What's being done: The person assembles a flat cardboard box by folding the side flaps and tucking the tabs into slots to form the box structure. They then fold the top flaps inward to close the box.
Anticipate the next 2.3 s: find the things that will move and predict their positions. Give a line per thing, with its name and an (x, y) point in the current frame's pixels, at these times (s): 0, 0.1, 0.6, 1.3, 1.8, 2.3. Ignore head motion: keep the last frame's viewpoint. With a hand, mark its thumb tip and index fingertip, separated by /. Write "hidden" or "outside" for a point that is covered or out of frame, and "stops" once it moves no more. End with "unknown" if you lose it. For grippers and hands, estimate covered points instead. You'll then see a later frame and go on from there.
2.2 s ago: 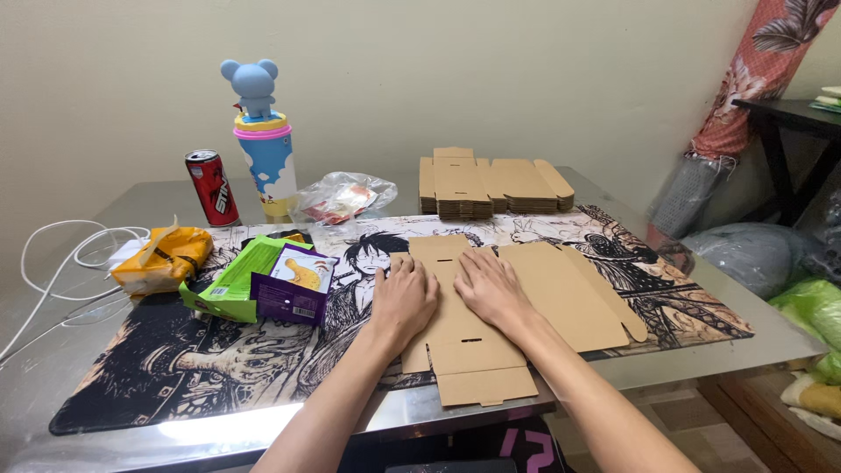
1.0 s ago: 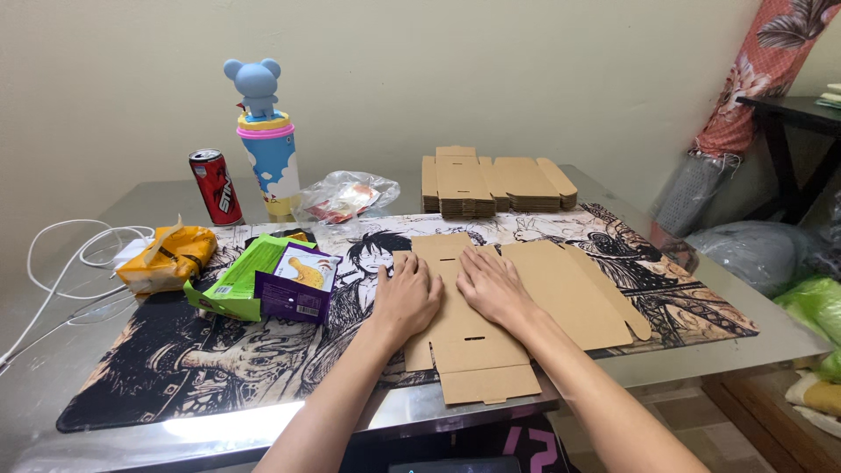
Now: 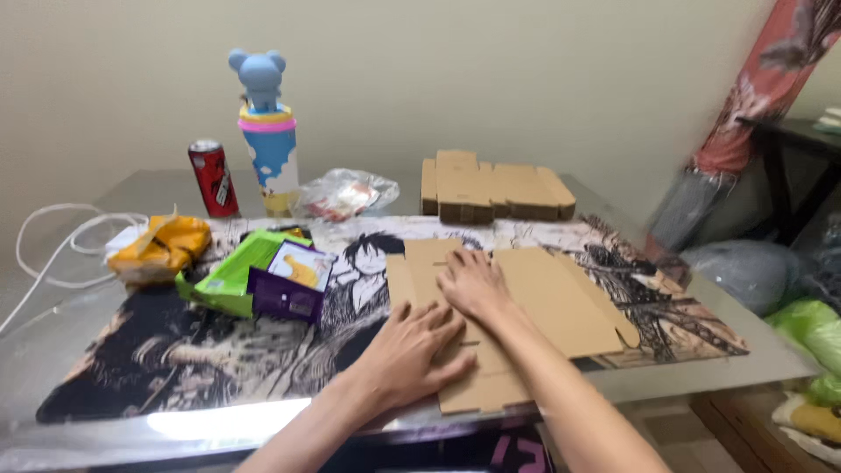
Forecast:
flat cardboard box blank: (510, 307) (509, 303) (508, 304) (508, 304) (487, 300) (479, 299)
left hand: (476, 366)/(456, 345) (481, 378)/(458, 341) (481, 417)/(473, 338) (468, 412)/(462, 341) (443, 402)/(440, 328) (445, 376)/(431, 321)
right hand: (440, 279)/(448, 264) (441, 276)/(447, 257) (439, 276)/(445, 254) (436, 271)/(446, 251) (486, 268)/(488, 250) (489, 268)/(489, 254)

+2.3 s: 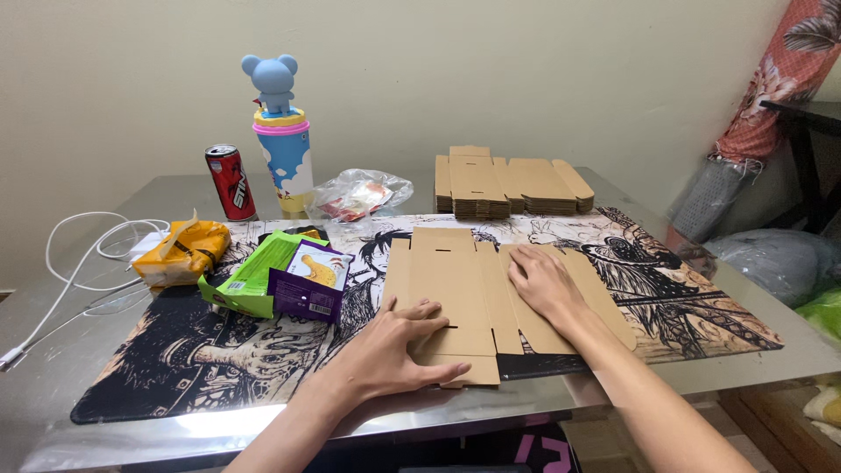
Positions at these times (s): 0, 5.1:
right hand: (509, 268)/(508, 254) (784, 393)/(767, 407)

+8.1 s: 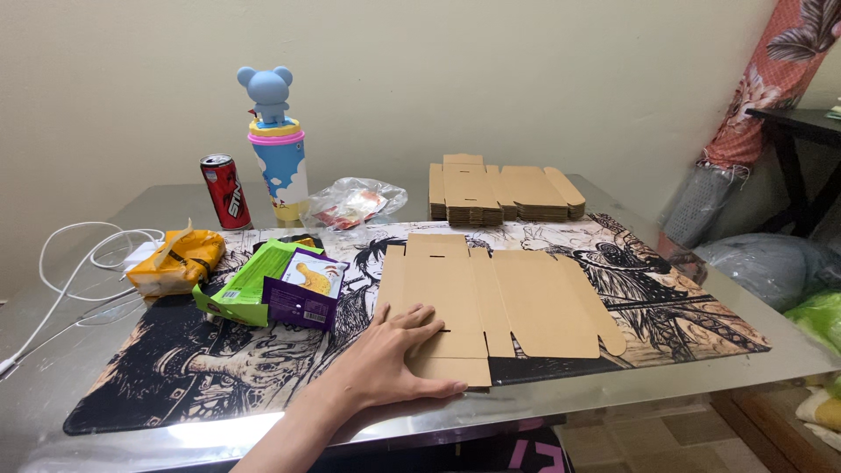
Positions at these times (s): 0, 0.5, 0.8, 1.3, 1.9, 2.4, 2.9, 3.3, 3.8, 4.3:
flat cardboard box blank: (491, 304) (491, 303) (490, 299) (492, 300) (492, 300) (492, 300) (492, 300) (492, 300) (491, 298) (506, 270)
left hand: (461, 399)/(444, 325) (460, 399)/(443, 325) (460, 397)/(443, 322) (461, 398)/(444, 323) (469, 181)/(486, 193) (492, 182)/(499, 192) (482, 201)/(479, 197) (461, 228)/(459, 227) (412, 257)/(391, 258) (422, 252)/(383, 223)

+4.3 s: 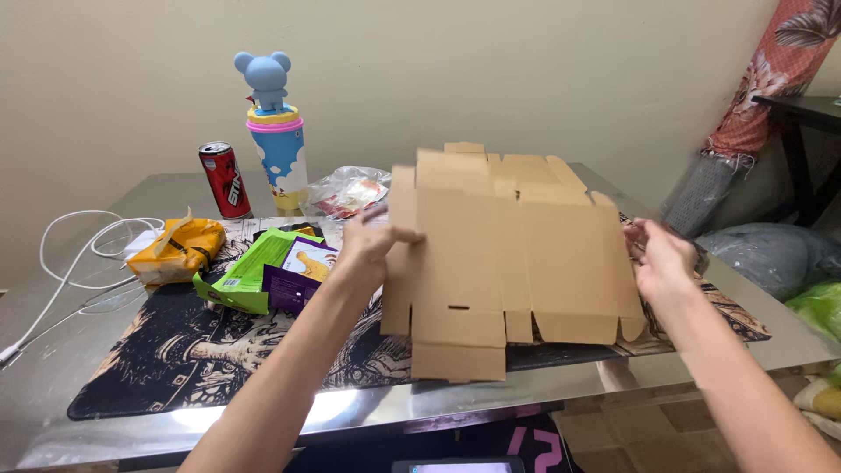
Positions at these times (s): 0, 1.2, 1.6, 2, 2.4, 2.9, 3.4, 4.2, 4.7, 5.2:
flat cardboard box blank: (506, 260) (491, 288) (491, 288) (483, 290) (516, 239) (495, 171) (483, 152) (465, 162) (468, 150) (472, 152)
left hand: (421, 242)/(382, 213) (521, 251)/(514, 268) (407, 262)/(416, 202) (406, 285)/(393, 243) (418, 259)/(403, 223) (396, 218)/(378, 218) (437, 242)/(429, 242) (429, 242)/(423, 244) stops
right hand: (640, 218)/(634, 217) (648, 257)/(631, 275) (636, 287)/(625, 267) (592, 302)/(613, 278) (621, 265)/(641, 244) (595, 192)/(614, 184) (589, 190)/(597, 198) (534, 240)/(536, 246) stops

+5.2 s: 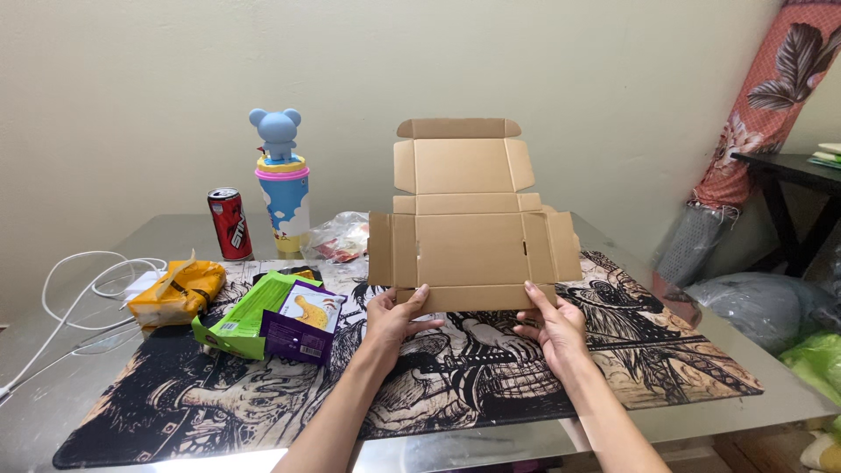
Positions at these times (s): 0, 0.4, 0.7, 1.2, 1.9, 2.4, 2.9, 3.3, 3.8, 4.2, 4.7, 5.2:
flat cardboard box blank: (468, 210) (469, 211) (467, 206) (464, 215) (475, 205) (472, 207) (471, 218) (460, 220) (461, 226) (465, 211) (468, 230) (473, 216)
left hand: (428, 289)/(423, 291) (429, 289)/(423, 291) (429, 289)/(421, 290) (442, 302)/(430, 297) (447, 308)/(438, 300) (439, 294)/(433, 298) (435, 292)/(427, 297) (446, 300)/(422, 291) (452, 318)/(435, 307) (455, 310)/(437, 297) (442, 295)/(418, 288) (446, 297)/(424, 291)
right hand: (526, 289)/(530, 296) (528, 288)/(531, 299) (528, 286)/(530, 298) (530, 285)/(534, 297) (536, 284)/(538, 295) (534, 284)/(538, 292) (528, 288)/(535, 294) (521, 291)/(528, 295) (515, 295)/(527, 293) (505, 300)/(514, 294) (514, 297)/(524, 291) (507, 298)/(515, 293)

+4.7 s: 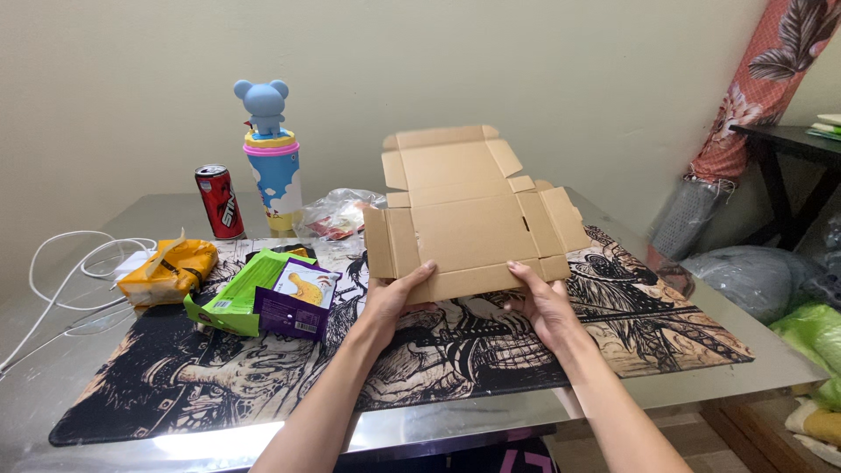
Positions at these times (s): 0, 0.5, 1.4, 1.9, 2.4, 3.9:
flat cardboard box blank: (461, 201) (467, 186) (464, 184) (463, 196) (461, 196) (472, 193)
left hand: (435, 269)/(412, 263) (440, 271)/(418, 266) (437, 268)/(417, 261) (439, 271)/(424, 266) (442, 273)/(428, 265) (454, 279)/(441, 270)
right hand: (509, 270)/(519, 264) (502, 272)/(510, 267) (470, 276)/(475, 278) (472, 272)/(477, 276) (484, 269)/(490, 273) (468, 280)/(473, 281)

